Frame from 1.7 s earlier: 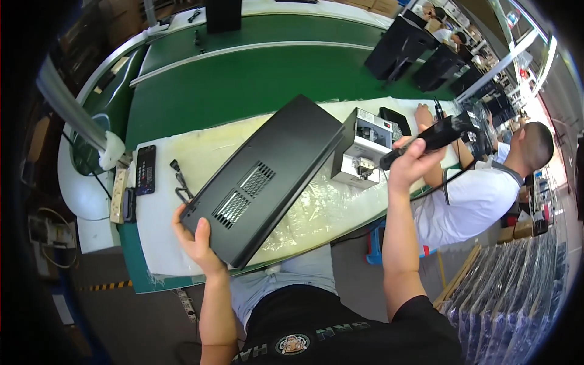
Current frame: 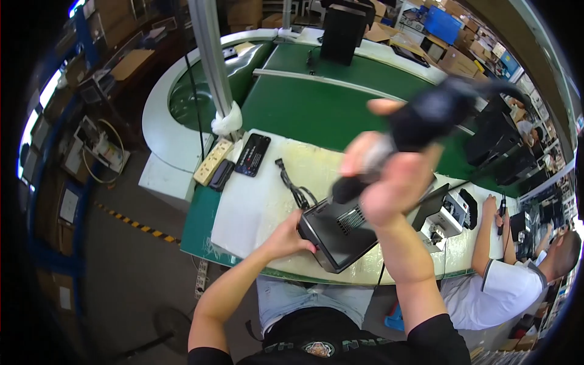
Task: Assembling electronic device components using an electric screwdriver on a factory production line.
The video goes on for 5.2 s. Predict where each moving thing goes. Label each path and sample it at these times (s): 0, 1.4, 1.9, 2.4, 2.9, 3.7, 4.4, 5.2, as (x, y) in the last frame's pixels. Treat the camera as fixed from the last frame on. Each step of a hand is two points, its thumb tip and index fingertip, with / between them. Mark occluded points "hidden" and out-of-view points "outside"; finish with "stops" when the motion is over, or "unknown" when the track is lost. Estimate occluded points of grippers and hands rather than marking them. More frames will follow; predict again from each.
black corded electric screwdriver: (401, 139) (384, 216) (379, 208) (402, 208) stops
black box-shaped device housing with vents and power cord: (356, 224) (444, 114) stops
left hand: (319, 251)/(315, 217) (362, 58)/(361, 71) (319, 180)/(320, 177) (326, 191)/(323, 183) (318, 198)/(317, 189) (316, 204)/(317, 203) (324, 207)/(324, 205) (332, 188)/(337, 185)
right hand: (429, 168)/(405, 105) (371, 198)/(364, 198) (363, 194)/(362, 188) (336, 216)/(340, 208) (334, 221)/(339, 211) (339, 233)/(342, 224) (334, 201)/(333, 197) (337, 191)/(335, 189)

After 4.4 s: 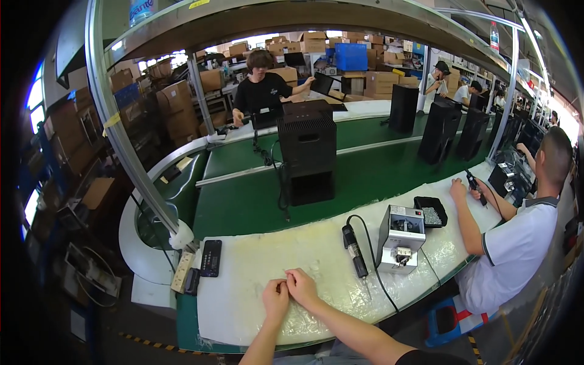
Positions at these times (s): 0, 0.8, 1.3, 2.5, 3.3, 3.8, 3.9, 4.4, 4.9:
left hand: (284, 283)/(285, 280) (285, 264)/(289, 260) (286, 266)/(287, 259) (283, 264)/(286, 260) (282, 264)/(285, 260) (282, 264)/(285, 260) (283, 265)/(286, 260) (277, 265)/(279, 261) (275, 265)/(277, 260)

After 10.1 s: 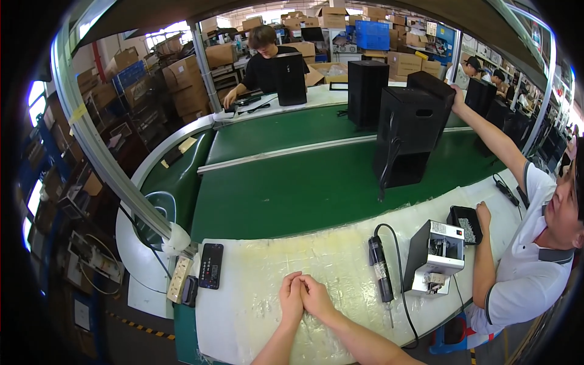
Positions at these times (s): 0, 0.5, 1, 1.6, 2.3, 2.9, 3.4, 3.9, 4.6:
left hand: (297, 279)/(300, 274) (296, 280)/(300, 275) (296, 279)/(300, 274) (294, 279)/(296, 272) (295, 279)/(298, 274) (295, 279)/(299, 275) (294, 281)/(298, 275) (286, 278)/(290, 270) (287, 277)/(291, 270)

